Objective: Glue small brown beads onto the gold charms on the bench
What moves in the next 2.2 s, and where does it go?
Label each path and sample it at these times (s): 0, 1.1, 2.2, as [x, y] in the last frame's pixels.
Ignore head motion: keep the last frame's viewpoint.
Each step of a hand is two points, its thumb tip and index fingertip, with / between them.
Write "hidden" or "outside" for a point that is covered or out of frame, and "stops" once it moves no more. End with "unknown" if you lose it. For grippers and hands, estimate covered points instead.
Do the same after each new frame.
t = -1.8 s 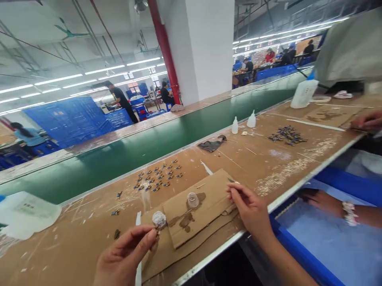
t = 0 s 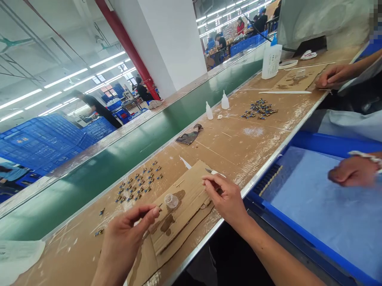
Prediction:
gold charm: [159, 208] outside outside
left hand: [159, 211]/[156, 211] outside outside
right hand: [208, 182]/[202, 181] [204, 194]/[203, 185] [206, 192]/[204, 184]

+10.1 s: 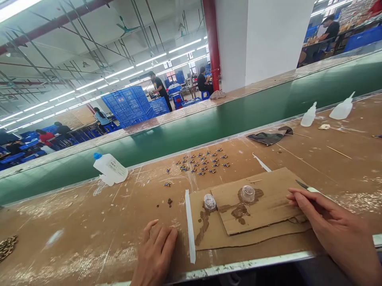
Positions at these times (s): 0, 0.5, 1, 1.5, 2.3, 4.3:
left hand: [169, 238]/[178, 234] [172, 243]/[179, 236] [171, 247]/[176, 237] [174, 245]/[180, 238] [177, 245]/[182, 235] [164, 238]/[167, 239]

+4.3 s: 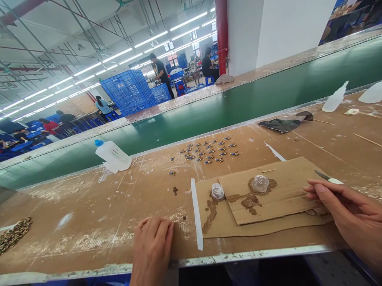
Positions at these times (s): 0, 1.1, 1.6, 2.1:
left hand: [170, 225]/[173, 226] [172, 240]/[177, 232] [169, 237]/[172, 228] [171, 192]/[174, 194]

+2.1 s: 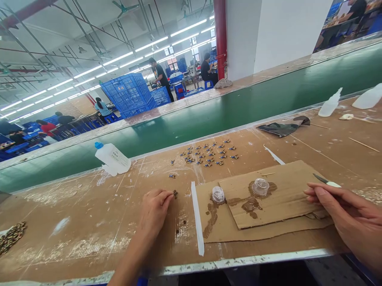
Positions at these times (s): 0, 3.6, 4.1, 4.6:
left hand: [171, 195]/[174, 197] [160, 236]/[168, 236] [169, 187]/[172, 190] [173, 188]/[175, 193]

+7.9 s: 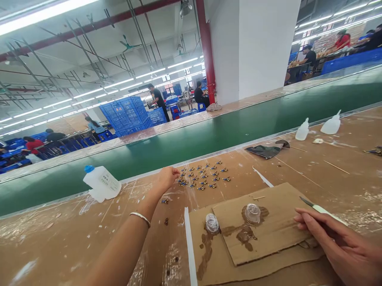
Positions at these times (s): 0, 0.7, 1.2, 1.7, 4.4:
left hand: [181, 175]/[179, 175] [181, 183]/[178, 181] [182, 185]/[178, 184] [162, 195]/[158, 194] [139, 259]/[137, 252]
right hand: [303, 221]/[299, 210] [305, 219]/[296, 211] [304, 220]/[297, 211] [305, 221]/[296, 210] [314, 221]/[303, 211]

